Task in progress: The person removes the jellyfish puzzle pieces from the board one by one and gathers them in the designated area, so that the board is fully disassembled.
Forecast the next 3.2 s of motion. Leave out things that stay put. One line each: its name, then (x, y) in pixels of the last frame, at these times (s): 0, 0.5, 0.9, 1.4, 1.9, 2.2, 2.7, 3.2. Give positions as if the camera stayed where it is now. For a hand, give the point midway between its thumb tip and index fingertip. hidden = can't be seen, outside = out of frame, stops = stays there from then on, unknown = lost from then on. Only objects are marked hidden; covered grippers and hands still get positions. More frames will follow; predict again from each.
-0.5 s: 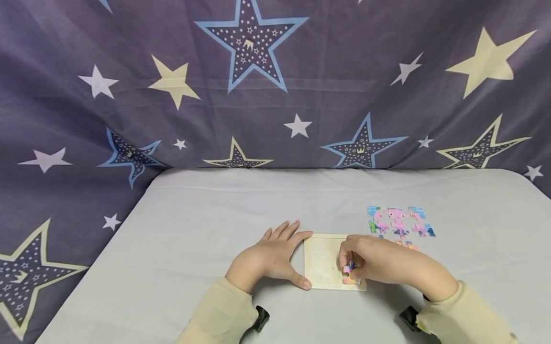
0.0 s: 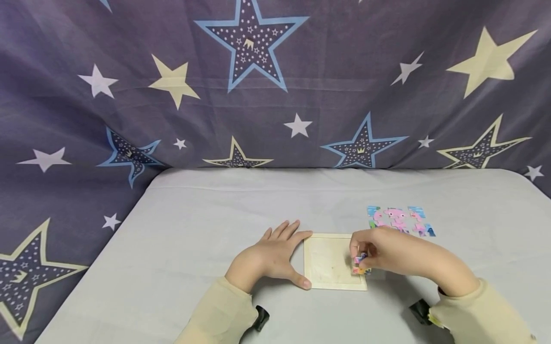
colorful corner puzzle piece: (360, 266) (376, 255) (389, 243) (410, 239) (422, 239) (429, 244) (432, 247) (431, 249)
right hand: (349, 265) (365, 254) (379, 244) (397, 234) (409, 234) (418, 237) stops

